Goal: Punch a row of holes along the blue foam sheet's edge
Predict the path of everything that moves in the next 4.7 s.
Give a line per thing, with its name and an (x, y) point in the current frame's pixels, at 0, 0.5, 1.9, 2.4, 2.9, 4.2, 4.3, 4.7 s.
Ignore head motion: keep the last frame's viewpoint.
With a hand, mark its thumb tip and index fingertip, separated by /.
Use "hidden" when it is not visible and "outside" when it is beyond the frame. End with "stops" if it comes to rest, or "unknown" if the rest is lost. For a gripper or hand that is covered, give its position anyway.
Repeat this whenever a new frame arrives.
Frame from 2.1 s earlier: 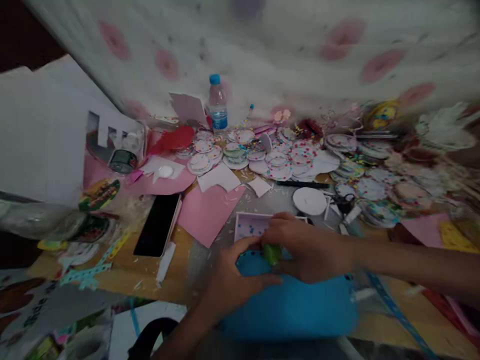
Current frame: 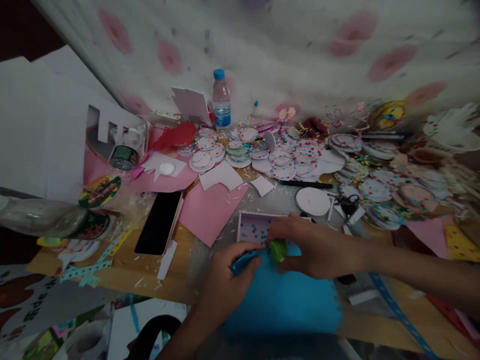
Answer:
blue foam sheet: (282, 296) (287, 310) (282, 323) (287, 309) (291, 298) (276, 304) (276, 308) (280, 307)
small green craft punch: (277, 251) (273, 261) (281, 226) (277, 237) (369, 270) (254, 245) (254, 238) (274, 252)
left hand: (257, 257)/(265, 247) (260, 262)/(266, 246) (253, 282)/(270, 280) unknown
right hand: (280, 270)/(272, 254) (277, 279)/(274, 267) (281, 221)/(277, 232) (275, 248)/(273, 245) (389, 282)/(341, 258) (293, 272)/(291, 248) (288, 277)/(285, 260) (287, 268)/(288, 278)

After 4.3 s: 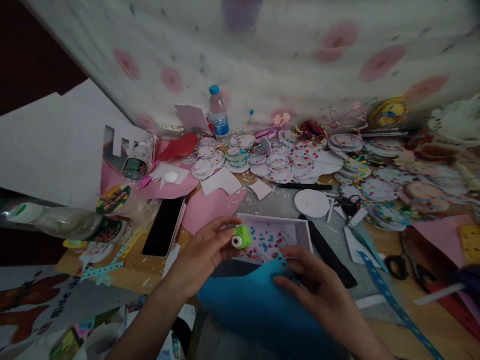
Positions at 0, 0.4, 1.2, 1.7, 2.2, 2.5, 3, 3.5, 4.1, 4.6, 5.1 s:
blue foam sheet: (263, 304) (265, 303) (259, 298) (264, 300) (268, 296) (270, 294) (265, 294) (265, 294) (267, 297) (268, 301) (274, 296)
small green craft punch: (241, 238) (259, 251) (260, 251) (261, 250) (268, 247) (268, 248) (262, 252) (262, 251) (262, 253) (265, 254) (264, 247)
left hand: (237, 229)/(241, 222) (262, 251)/(259, 240) (264, 252)/(264, 241) (264, 257)/(262, 238) (274, 253)/(270, 238) (272, 255)/(268, 236) (268, 263)/(266, 241) (270, 261)/(269, 247) (272, 264)/(269, 253) (270, 262)/(272, 253) (274, 262)/(273, 244)
right hand: (274, 276)/(275, 260) (271, 266)/(276, 277) (269, 262)/(280, 278) (274, 260)/(279, 276) (282, 259)/(282, 273) (282, 255)/(282, 269) (281, 263)/(283, 281) (279, 260)/(281, 278) (278, 259)/(278, 277) (263, 265)/(259, 239) (289, 265)/(285, 272)

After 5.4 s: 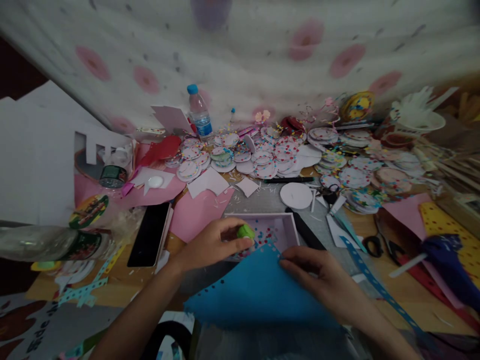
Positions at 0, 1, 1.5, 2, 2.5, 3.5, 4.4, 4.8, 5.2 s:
blue foam sheet: (263, 292) (266, 294) (267, 294) (269, 298) (276, 290) (276, 292) (270, 291) (282, 295) (283, 298)
small green craft punch: (246, 235) (248, 251) (250, 253) (256, 256) (252, 244) (245, 259) (233, 249) (249, 235) (243, 231)
left hand: (255, 241)/(255, 239) (259, 268)/(258, 253) (260, 264)/(258, 252) (256, 266)/(266, 251) (264, 260)/(261, 245) (241, 270)/(255, 261) (231, 255)/(247, 249) (259, 244)/(258, 241) (246, 233)/(252, 234)
right hand: (281, 261)/(280, 271) (276, 255)/(276, 267) (277, 254)/(275, 263) (253, 271)/(249, 244) (278, 256)/(296, 274) (282, 264)/(302, 280) (283, 263)/(294, 278) (292, 267)/(291, 276) (282, 264)/(273, 264)

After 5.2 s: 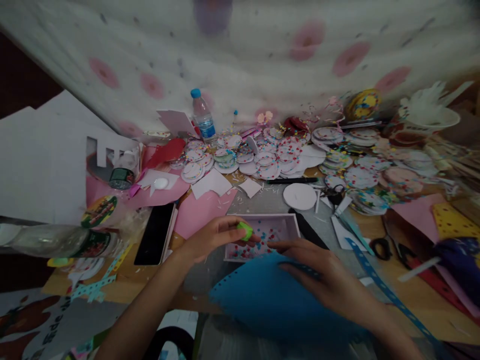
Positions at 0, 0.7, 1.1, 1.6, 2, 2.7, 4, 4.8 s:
blue foam sheet: (283, 298) (275, 286) (273, 284) (274, 284) (272, 284) (273, 286) (277, 295) (284, 292)
small green craft punch: (245, 231) (247, 242) (248, 240) (247, 240) (247, 241) (247, 243) (255, 248) (248, 242)
left hand: (247, 232)/(253, 234) (249, 239)/(251, 244) (250, 236)/(253, 241) (249, 237)/(252, 243) (249, 238)/(251, 243) (257, 257)/(253, 246) (259, 259)/(264, 246) (257, 257)/(258, 241)
right hand: (283, 264)/(274, 264) (277, 252)/(286, 268) (277, 251)/(285, 268) (275, 250)/(289, 267) (275, 250)/(288, 268) (274, 247)/(287, 264) (256, 261)/(252, 238) (291, 254)/(305, 273)

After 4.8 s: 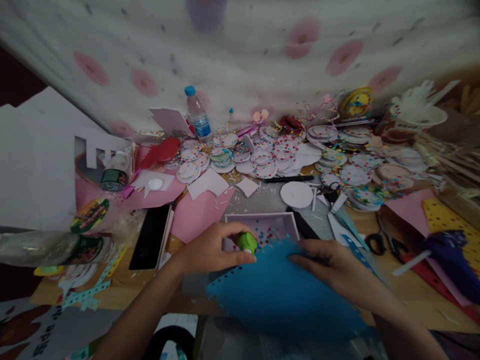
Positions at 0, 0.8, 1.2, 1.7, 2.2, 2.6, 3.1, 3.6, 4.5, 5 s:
blue foam sheet: (285, 293) (282, 292) (275, 302) (279, 298) (276, 297) (272, 293) (271, 302) (274, 305) (277, 298) (269, 297)
small green craft punch: (247, 243) (248, 255) (245, 263) (244, 260) (246, 256) (252, 255) (256, 261) (252, 246) (248, 236) (253, 254)
left hand: (257, 259)/(258, 241) (247, 266)/(261, 256) (239, 270)/(261, 269) (237, 266)/(258, 264) (237, 260)/(258, 257) (244, 251)/(266, 253) (250, 261)/(267, 260) (252, 250)/(261, 245) (253, 243)/(258, 240) (256, 249)/(257, 253)
right hand: (291, 255)/(305, 273) (292, 258)/(300, 271) (292, 271)/(294, 277) (296, 265)/(288, 270) (294, 255)/(283, 246) (302, 262)/(288, 267) (285, 258)/(279, 268) (295, 256)/(287, 269) (286, 251)/(284, 258) (264, 254)/(268, 249)

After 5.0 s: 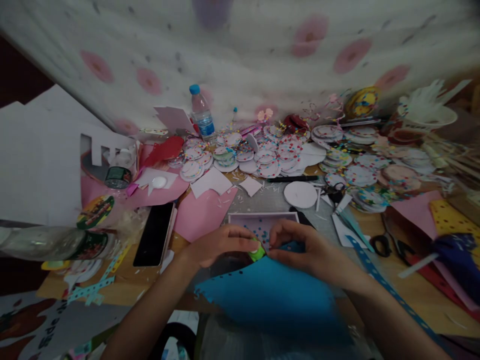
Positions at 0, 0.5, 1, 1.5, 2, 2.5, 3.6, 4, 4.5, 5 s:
blue foam sheet: (274, 295) (274, 294) (269, 291) (276, 293) (278, 293) (278, 293) (289, 300) (286, 296) (281, 292) (289, 296)
small green craft punch: (257, 252) (257, 255) (255, 250) (255, 252) (255, 254) (255, 254) (262, 253) (258, 248) (255, 248) (250, 239)
left hand: (261, 248)/(262, 252) (265, 269)/(263, 262) (265, 268)/(260, 258) (265, 273)/(262, 261) (264, 275)/(263, 260) (267, 278)/(262, 261) (267, 266)/(270, 252) (264, 261)/(269, 249) (266, 268)/(263, 252) (261, 256)/(259, 245)
right hand: (269, 253)/(273, 248) (265, 246)/(271, 246) (278, 246)/(276, 244) (278, 247)/(283, 259) stops

